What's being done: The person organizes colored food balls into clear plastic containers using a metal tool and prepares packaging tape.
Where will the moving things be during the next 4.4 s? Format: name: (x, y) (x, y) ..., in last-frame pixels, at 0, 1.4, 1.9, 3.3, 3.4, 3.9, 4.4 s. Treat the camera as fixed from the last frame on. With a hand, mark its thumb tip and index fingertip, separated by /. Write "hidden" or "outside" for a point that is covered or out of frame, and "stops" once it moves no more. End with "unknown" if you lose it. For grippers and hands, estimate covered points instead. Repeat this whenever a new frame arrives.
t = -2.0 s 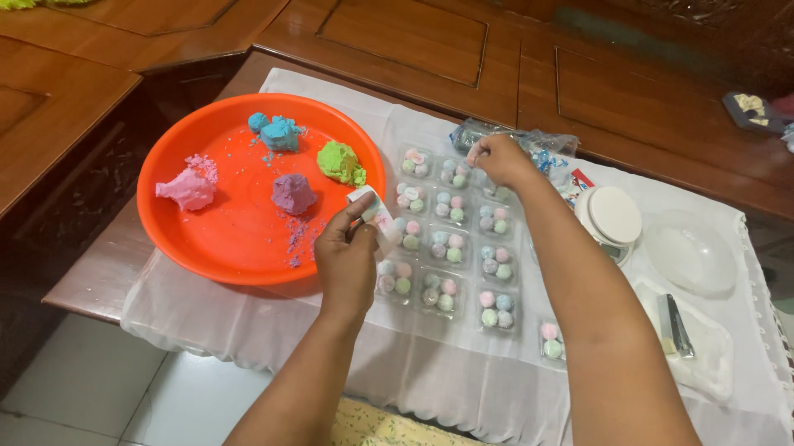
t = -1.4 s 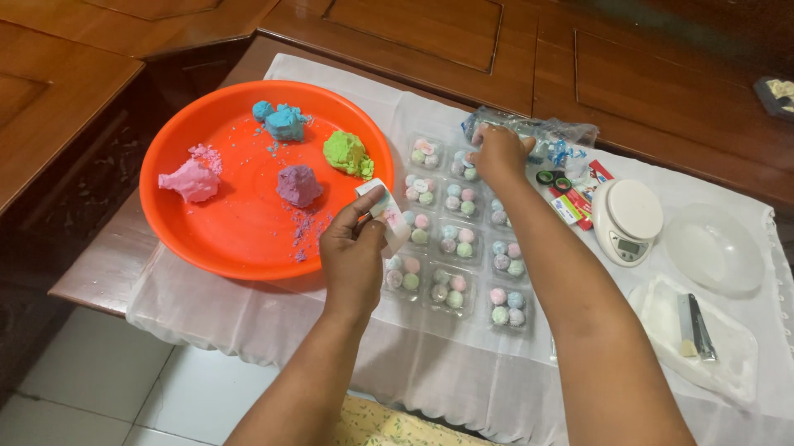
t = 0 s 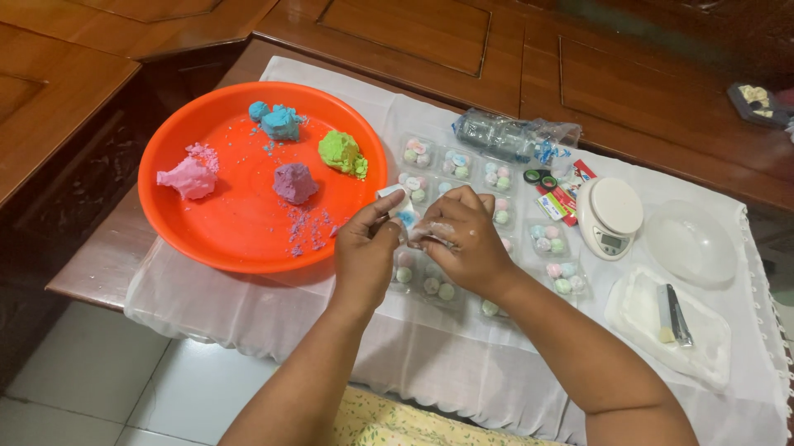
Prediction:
strip of sticker labels: (401, 209) (388, 200) (399, 203) (391, 210) (391, 210) (394, 209) (398, 212)
left hand: (397, 228)/(396, 193) (383, 213)/(379, 177) (400, 219)/(396, 186) (380, 226)/(380, 186) (382, 225)/(381, 186) (386, 225)/(385, 186) (392, 222)/(389, 186)
right hand: (409, 238)/(414, 238) (407, 224)/(423, 202) (403, 235)/(409, 231) (507, 163)/(504, 165) (509, 164)/(506, 163) (433, 200)/(437, 184) (414, 245)/(417, 235)

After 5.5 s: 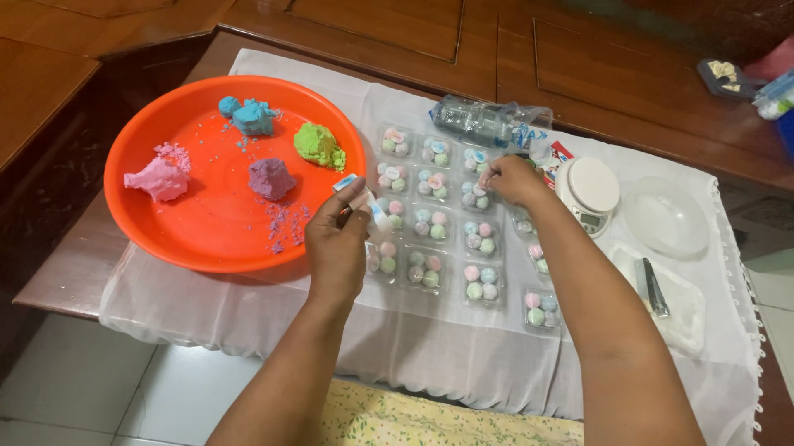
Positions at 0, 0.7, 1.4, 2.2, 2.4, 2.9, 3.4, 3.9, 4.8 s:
strip of sticker labels: (370, 208) (385, 211) (384, 217) (324, 188) (327, 189) (333, 193) (333, 192) (335, 192) (342, 193)
clear container of pastel balls: (392, 214) (392, 214) (392, 214) (392, 214) (392, 214) (384, 214) (388, 189) (390, 134) (390, 137)
left hand: (363, 216)/(358, 183) (377, 217)/(374, 181) (381, 231)/(382, 198) (329, 209)/(314, 167) (329, 209)/(316, 168) (332, 209)/(322, 169) (334, 209)/(322, 170) (338, 209)/(328, 170) (344, 212)/(333, 171)
right hand: (490, 184)/(485, 185) (393, 237)/(408, 218) (392, 239)/(394, 241) (391, 204)/(394, 201) (388, 205)/(391, 202) (385, 223)/(394, 201) (393, 192)/(400, 173) (400, 120)/(406, 113) (383, 167)/(386, 163)

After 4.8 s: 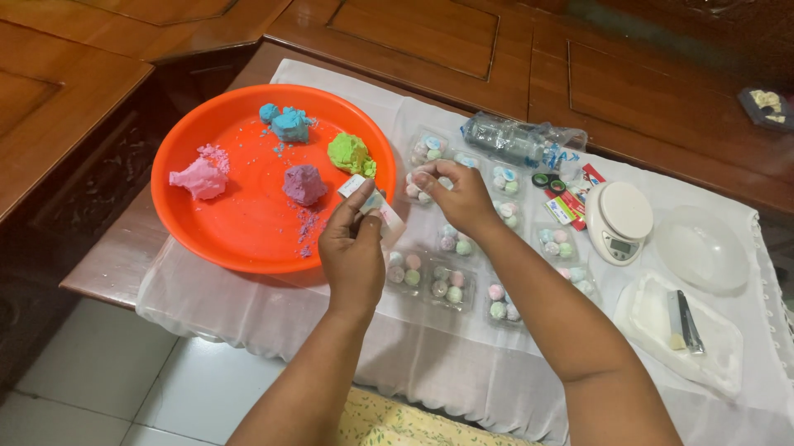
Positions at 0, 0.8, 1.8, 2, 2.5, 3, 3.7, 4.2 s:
strip of sticker labels: (376, 204) (413, 233) (386, 218) (385, 217) (386, 217) (384, 208) (396, 212) (412, 237)
clear container of pastel balls: (457, 242) (457, 242) (457, 242) (457, 242) (454, 242) (466, 165) stops
left hand: (376, 222)/(368, 183) (410, 245)/(412, 210) (380, 223)/(377, 186) (381, 223)/(377, 186) (379, 223)/(376, 186) (384, 218)/(380, 181) (391, 223)/(388, 185) (408, 238)/(405, 201)
right hand: (414, 181)/(417, 177) (419, 258)/(419, 258) (459, 237)/(458, 234) (461, 244)/(471, 222) (463, 249)/(470, 234) (477, 153)/(483, 146) (422, 242)/(425, 208) (422, 255)/(424, 246)

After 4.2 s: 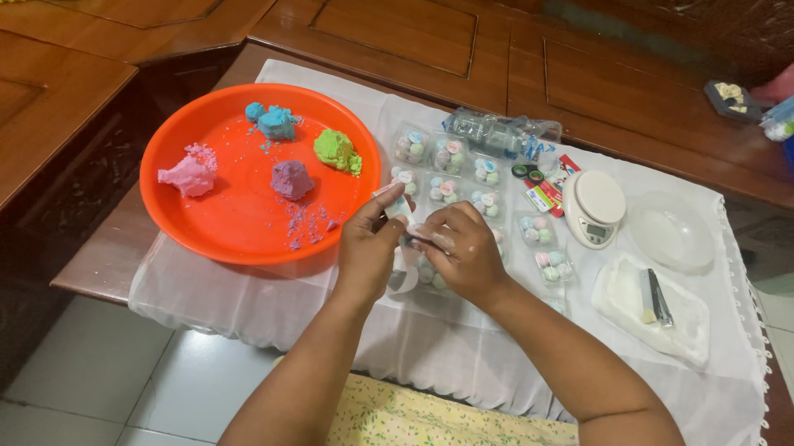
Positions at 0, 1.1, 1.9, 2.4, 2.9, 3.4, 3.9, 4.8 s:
clear container of pastel balls: (489, 242) (489, 242) (486, 241) (501, 166) (494, 164) stops
left hand: (398, 225)/(394, 189) (388, 223)/(383, 185) (386, 222)/(377, 185) (387, 220)/(381, 183) (390, 222)/(383, 184) (395, 225)/(391, 190) (411, 241)/(408, 201) (393, 225)/(390, 188)
right hand: (412, 239)/(414, 231) (500, 237)/(495, 237) (490, 248)/(502, 237) (514, 161)/(524, 162) (511, 152)/(524, 157) (423, 258)/(434, 227) (415, 254)/(418, 251) (553, 222)/(551, 216)

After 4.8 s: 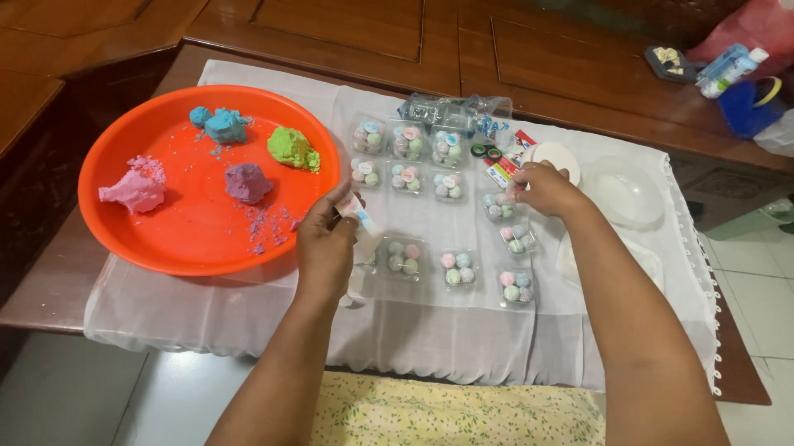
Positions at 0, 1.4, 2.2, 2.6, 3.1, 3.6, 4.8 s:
strip of sticker labels: (363, 223) (345, 215) (349, 211) (365, 217) (378, 231) (368, 223) (357, 222)
clear container of pastel balls: (500, 206) (373, 168) stops
left hand: (352, 222)/(345, 184) (335, 216)/(321, 176) (344, 215)/(330, 180) (368, 226)/(360, 182) (371, 234)/(363, 199) (363, 226)/(352, 188) (350, 222)/(334, 182)
right hand: (515, 200)/(512, 194) (382, 161)/(397, 150) (366, 227)/(362, 199) (382, 240)/(383, 232) (405, 263)/(409, 264) (527, 232)/(525, 232) (512, 236)/(523, 223)

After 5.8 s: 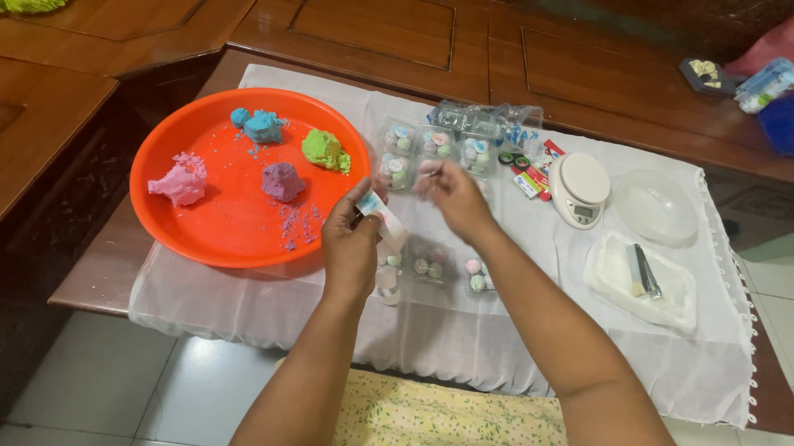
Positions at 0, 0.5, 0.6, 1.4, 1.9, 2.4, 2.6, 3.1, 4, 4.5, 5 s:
strip of sticker labels: (382, 217) (390, 217) (394, 217) (313, 190) (315, 191) (322, 192) (325, 189) (335, 187) (391, 215) (394, 225) (360, 206)
clear container of pastel balls: (388, 256) (388, 256) (388, 256) (388, 256) (388, 256) (395, 235) (454, 186) (476, 183) stops
left hand: (377, 221)/(365, 181) (389, 218)/(382, 179) (394, 223)/(387, 184) (312, 198)/(293, 161) (315, 200)/(299, 163) (320, 202)/(309, 162) (326, 198)/(314, 161) (343, 198)/(332, 159) (390, 222)/(384, 186) (395, 226)/(386, 191) (353, 207)/(337, 171)
right hand: (431, 191)/(422, 168) (408, 242)/(410, 229) (404, 243)/(404, 237) (417, 246)/(414, 245) (382, 244)/(389, 220) (403, 263)/(388, 212) (461, 215)/(455, 171) (478, 206)/(478, 172) (406, 242)/(411, 228) (404, 247)/(411, 251) (435, 250)/(430, 250)

